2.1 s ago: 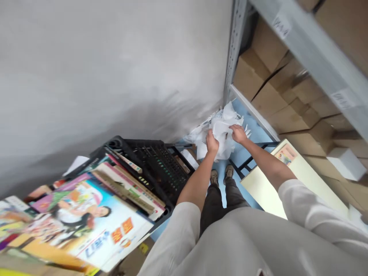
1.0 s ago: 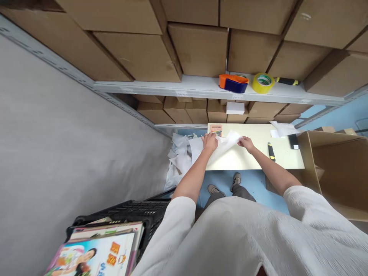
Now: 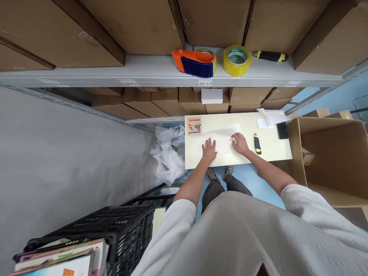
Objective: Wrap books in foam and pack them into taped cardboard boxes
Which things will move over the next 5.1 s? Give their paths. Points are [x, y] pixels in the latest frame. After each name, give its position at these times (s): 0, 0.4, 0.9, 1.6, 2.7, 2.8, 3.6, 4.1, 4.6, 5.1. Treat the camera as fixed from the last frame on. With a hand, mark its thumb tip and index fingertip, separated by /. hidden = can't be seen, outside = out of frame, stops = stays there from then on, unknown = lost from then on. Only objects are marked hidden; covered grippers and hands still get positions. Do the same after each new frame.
white foam sheet: [219, 143] [213, 146] [213, 146] [213, 146] [213, 146] [213, 146] [226, 142] [227, 140] [225, 140] [224, 142]
small pink book: [194, 125] [194, 125] [194, 125] [194, 126] [223, 143] stops
left hand: [217, 153]/[215, 141] [214, 157]/[214, 144] [204, 149]/[204, 139] [193, 135]/[192, 127] [221, 152]/[221, 143] [223, 154]/[223, 145] [226, 153]/[222, 144] [223, 153]/[223, 144] [222, 155]/[228, 143] [225, 148]/[226, 145]
right hand: [233, 141]/[231, 136] [227, 152]/[227, 141] [219, 144]/[218, 137] [202, 137]/[200, 132] [228, 147]/[228, 146] [229, 148]/[228, 147] [236, 148]/[237, 146] [232, 148]/[231, 142] [228, 149]/[225, 146] [229, 144]/[230, 139]

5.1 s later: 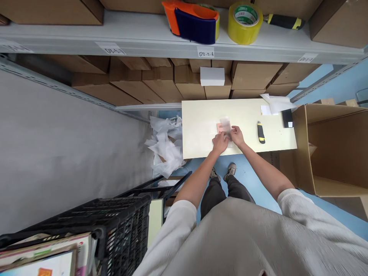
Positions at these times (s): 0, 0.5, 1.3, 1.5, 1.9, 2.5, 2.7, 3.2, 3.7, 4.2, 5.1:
white foam sheet: [225, 130] [215, 129] [210, 135] [210, 135] [205, 135] [195, 138] [195, 137] [194, 136] [193, 123] [189, 116] [192, 115]
small pink book: [224, 130] [215, 130] [209, 135] [209, 135] [204, 135] [194, 136] [194, 136] [193, 135] [192, 123] [189, 115] [192, 115]
left hand: [226, 137]/[227, 134] [216, 132]/[215, 133] [204, 139]/[204, 135] [207, 140]/[208, 135] [204, 137]/[206, 138] [192, 140]/[192, 137] [194, 144]/[194, 138] [195, 151]/[198, 147] [196, 143]/[198, 135] [197, 138]/[197, 128] [229, 141]/[229, 132]
right hand: [230, 132]/[231, 127] [220, 127]/[218, 127] [220, 137]/[219, 133] [219, 136]/[219, 133] [213, 130]/[212, 129] [207, 140]/[205, 138] [207, 144]/[204, 141] [206, 152]/[203, 149] [203, 142]/[201, 136] [201, 136]/[199, 130] [256, 136]/[259, 134]

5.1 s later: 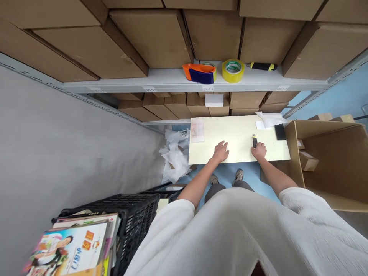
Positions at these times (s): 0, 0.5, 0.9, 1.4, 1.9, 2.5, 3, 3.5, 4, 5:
black and yellow utility knife: [255, 143] [254, 141] [258, 122] [259, 77] [258, 75] [265, 75] stops
left hand: [227, 151]/[228, 143] [233, 151]/[232, 145] [228, 143]/[227, 138] [227, 140]/[225, 136] [230, 138]/[228, 134] [221, 140]/[218, 133] [190, 179]/[184, 171] [148, 245]/[138, 237] outside outside
right hand: [253, 147]/[256, 145] [253, 146]/[254, 144] [257, 129]/[259, 125] [262, 84]/[263, 81] [261, 81]/[259, 78] [240, 117]/[235, 117] [198, 154]/[194, 156] [151, 216]/[147, 218] outside outside

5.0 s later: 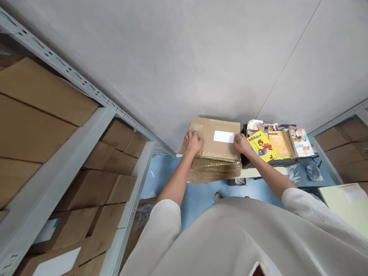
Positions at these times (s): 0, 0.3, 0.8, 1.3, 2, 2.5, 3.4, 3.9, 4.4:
cardboard box with white label: [213, 139] [213, 138] [217, 132] [249, 131] [366, 191] outside [367, 233] [363, 233] outside
left hand: [200, 138]/[197, 132] [201, 137]/[196, 131] [203, 131]/[199, 123] [228, 127]/[228, 119] [327, 168]/[332, 161] [357, 206]/[363, 205] [342, 210]/[344, 205] [339, 209]/[338, 202] [350, 203]/[344, 198]
right hand: [235, 141]/[234, 138] [235, 140]/[233, 137] [240, 136]/[238, 132] [273, 139]/[271, 135] outside outside [367, 262]/outside outside outside

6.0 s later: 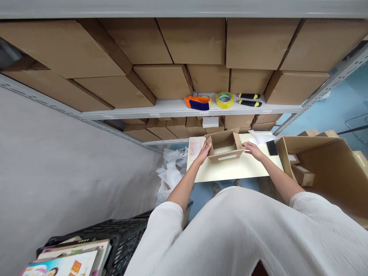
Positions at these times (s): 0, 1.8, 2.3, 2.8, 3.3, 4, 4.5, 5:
cardboard box with white label: [224, 146] [227, 151] [228, 154] [226, 153] [229, 154] [228, 153] [229, 156] [227, 157]
orange and blue tape dispenser: [198, 103] [198, 103] [198, 103] [198, 103] [198, 103] [218, 128] [231, 144] [231, 145]
left hand: [211, 143]/[209, 138] [216, 146]/[216, 145] [219, 150]/[216, 145] unknown
right hand: [244, 143]/[242, 145] [240, 147]/[240, 141] [240, 153]/[240, 146] [238, 152]/[236, 147] [218, 123]/[214, 119] unknown

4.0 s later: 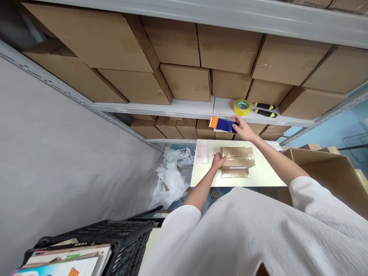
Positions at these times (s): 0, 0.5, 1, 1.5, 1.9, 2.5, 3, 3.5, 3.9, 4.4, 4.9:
orange and blue tape dispenser: [232, 133] [242, 150] [242, 152] [241, 153] [239, 153] [242, 152] stops
left hand: [228, 155]/[221, 153] [227, 155]/[220, 153] [231, 149]/[230, 149] [232, 152]/[230, 149] [228, 152]/[225, 147] [216, 152]/[210, 148] [217, 156]/[212, 152] unknown

